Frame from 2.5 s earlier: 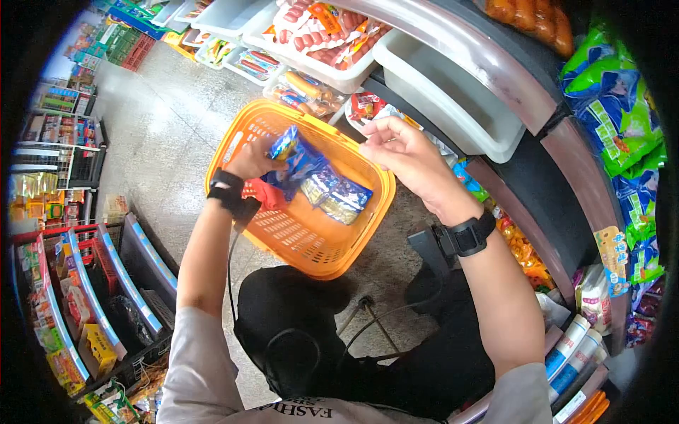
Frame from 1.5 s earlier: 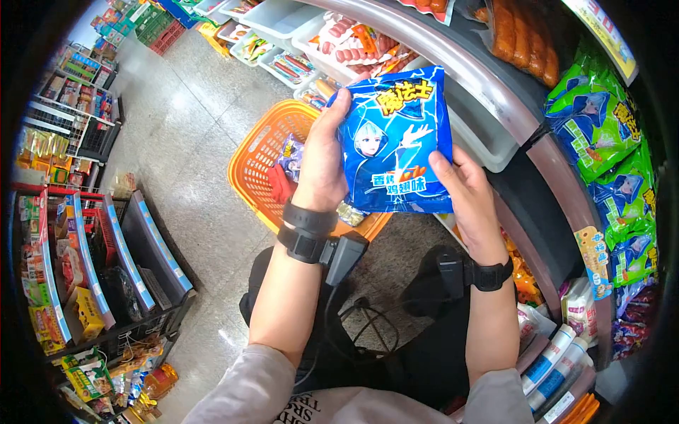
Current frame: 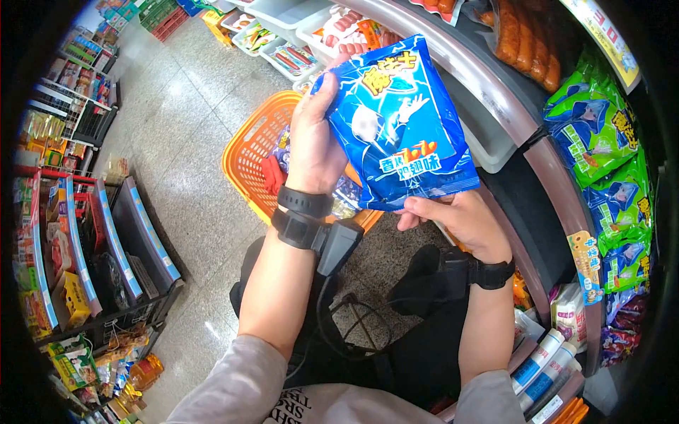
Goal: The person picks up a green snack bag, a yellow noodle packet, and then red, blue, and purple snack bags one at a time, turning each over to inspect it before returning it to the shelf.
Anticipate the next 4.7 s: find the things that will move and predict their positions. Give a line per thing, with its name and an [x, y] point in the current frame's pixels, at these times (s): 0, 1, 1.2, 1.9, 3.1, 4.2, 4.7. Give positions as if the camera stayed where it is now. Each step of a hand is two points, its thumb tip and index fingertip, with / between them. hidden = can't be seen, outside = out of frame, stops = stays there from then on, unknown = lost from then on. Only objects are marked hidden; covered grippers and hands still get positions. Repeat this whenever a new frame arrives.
blue snack bag: [398, 124] [400, 121] [375, 105] [402, 149] [427, 142] [418, 126] [426, 127]
left hand: [329, 73]/[352, 60] [311, 69]/[337, 48] [291, 66]/[314, 46] [371, 81]/[387, 69] [383, 128]/[397, 77] [432, 142]/[425, 107] [396, 118]/[403, 102]
right hand: [411, 201]/[405, 199] [396, 209]/[391, 209] [430, 179]/[425, 156] [454, 151]/[436, 155] [475, 142]/[455, 136] [437, 153]/[433, 136] [458, 153]/[460, 129]

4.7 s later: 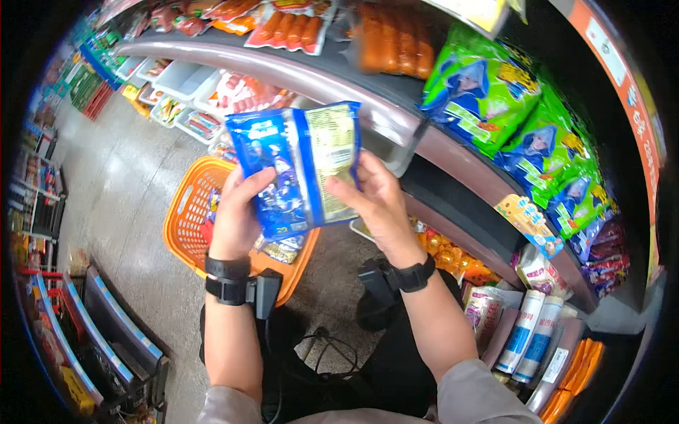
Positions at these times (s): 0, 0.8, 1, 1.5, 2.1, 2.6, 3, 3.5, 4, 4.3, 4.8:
blue snack bag: [297, 167] [307, 140] [311, 157] [310, 174] [296, 206] [276, 193] [277, 191] [274, 193] [295, 169] [288, 165] [299, 168]
left hand: [268, 170]/[275, 151] [288, 186]/[293, 161] [283, 179]/[284, 159] [302, 184]/[291, 169] [282, 210]/[270, 193] [236, 200]/[238, 189] [241, 185]/[243, 168] [225, 169]/[232, 157] [282, 219]/[278, 183] [278, 207]/[270, 175] [288, 211]/[281, 173]
right hand: [329, 182]/[332, 156] [314, 212]/[320, 180] [358, 178]/[387, 144] [337, 190]/[346, 175] [319, 217]/[318, 201] [304, 208]/[309, 181] [305, 210]/[308, 183] [298, 221]/[297, 204] [318, 206]/[315, 186] [468, 190]/[470, 160] [594, 243]/[606, 245]

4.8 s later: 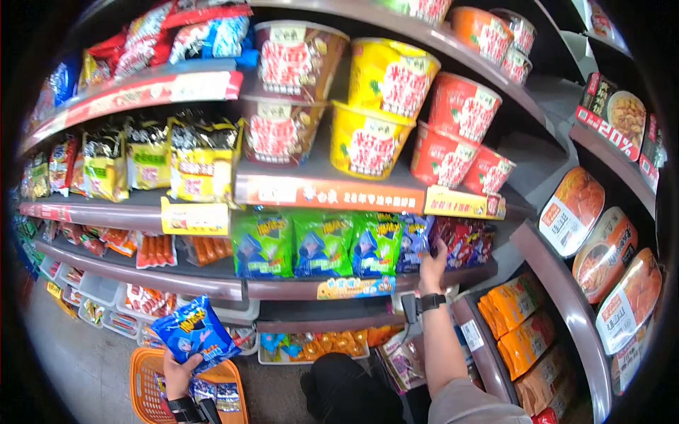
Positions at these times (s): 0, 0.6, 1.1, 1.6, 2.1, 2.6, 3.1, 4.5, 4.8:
blue snack bag: [195, 334] [198, 338] [159, 326] [140, 328] [147, 326] [189, 374] [228, 353] [346, 331] [360, 309]
left hand: [201, 358]/[188, 340] [201, 359]/[192, 343] [172, 346]/[162, 335] [153, 343]/[143, 335] [157, 341]/[150, 334] [178, 358]/[170, 352] [233, 361]/[223, 343] [271, 376]/[273, 351] [271, 377]/[273, 351]
right hand: [424, 250]/[438, 240] [418, 255]/[432, 241] [429, 240]/[437, 236] [421, 227]/[430, 222] [420, 238]/[424, 233] [403, 259]/[407, 244] [309, 342]/[301, 330] [356, 324]/[350, 322] [367, 303]/[370, 294]

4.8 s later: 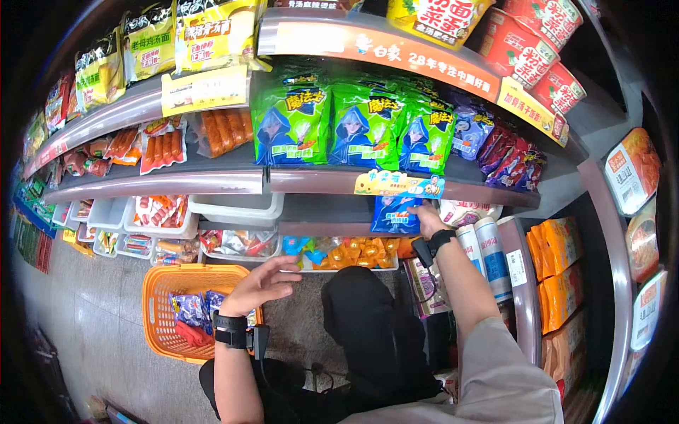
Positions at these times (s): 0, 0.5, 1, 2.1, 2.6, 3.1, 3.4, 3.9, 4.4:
purple snack bag: [216, 308] [216, 308] [216, 308] [220, 293] [223, 295] [227, 298] [241, 300] [223, 250] [225, 256]
left hand: [291, 293]/[296, 259] [276, 279]/[279, 255] [143, 273]/[143, 267] [232, 288]/[230, 285] [257, 279]/[255, 279] [220, 294]/[218, 299] [215, 280]/[215, 276] [211, 268]/[208, 253] [215, 269]/[201, 243]
right hand: [406, 208]/[408, 199] [404, 206]/[408, 202] [312, 263]/[315, 256] [223, 246]/[224, 252] [221, 247]/[228, 252] [223, 265]/[223, 247] [230, 286]/[226, 278] [232, 220]/[226, 219] [237, 214]/[232, 213]

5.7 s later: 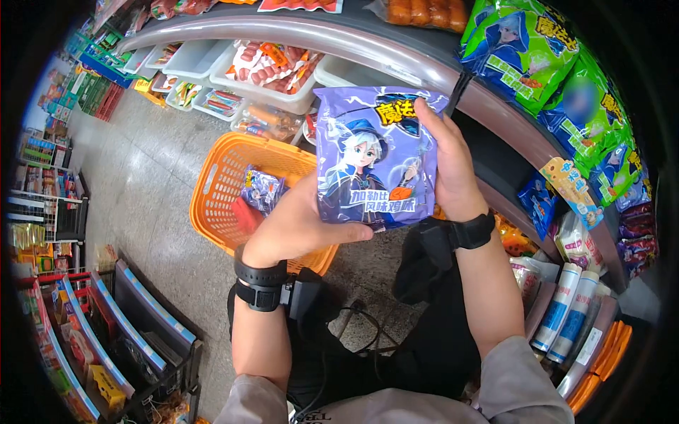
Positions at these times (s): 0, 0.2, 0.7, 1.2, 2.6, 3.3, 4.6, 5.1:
purple snack bag: [377, 157] [390, 155] [389, 135] [391, 136] [389, 127] [424, 133] [435, 124] [440, 124]
left hand: [370, 232]/[367, 173] [371, 240]/[368, 177] [367, 221]/[356, 165] [371, 226]/[357, 165] [334, 172]/[325, 143] [369, 202]/[350, 133] [363, 190]/[363, 156] [368, 189]/[369, 160]
right hand: [422, 102]/[400, 102] [424, 101]/[403, 103] [403, 117]/[377, 115] [406, 115]/[381, 116] [406, 133]/[373, 112] [443, 109]/[417, 99] [475, 91]/[443, 86] unknown

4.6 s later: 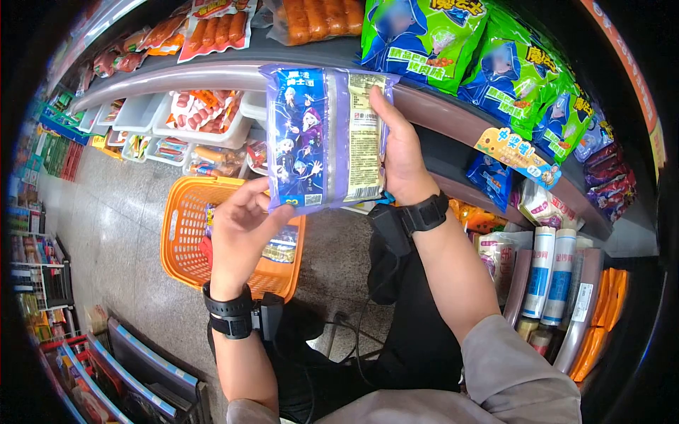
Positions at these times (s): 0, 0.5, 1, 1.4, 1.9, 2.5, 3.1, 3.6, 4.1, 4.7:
purple snack bag: [327, 138] [327, 137] [328, 139] [296, 168] [255, 164] [448, 71] [605, 169] [593, 144] [595, 138] [595, 138]
left hand: [289, 212]/[282, 180] [291, 210]/[288, 184] [289, 212]/[290, 190] [292, 206]/[272, 166] [267, 213]/[255, 178] [403, 233]/[384, 150] [592, 214]/[605, 160] [585, 213]/[600, 179] [429, 230]/[469, 180] [168, 285]/[148, 267]

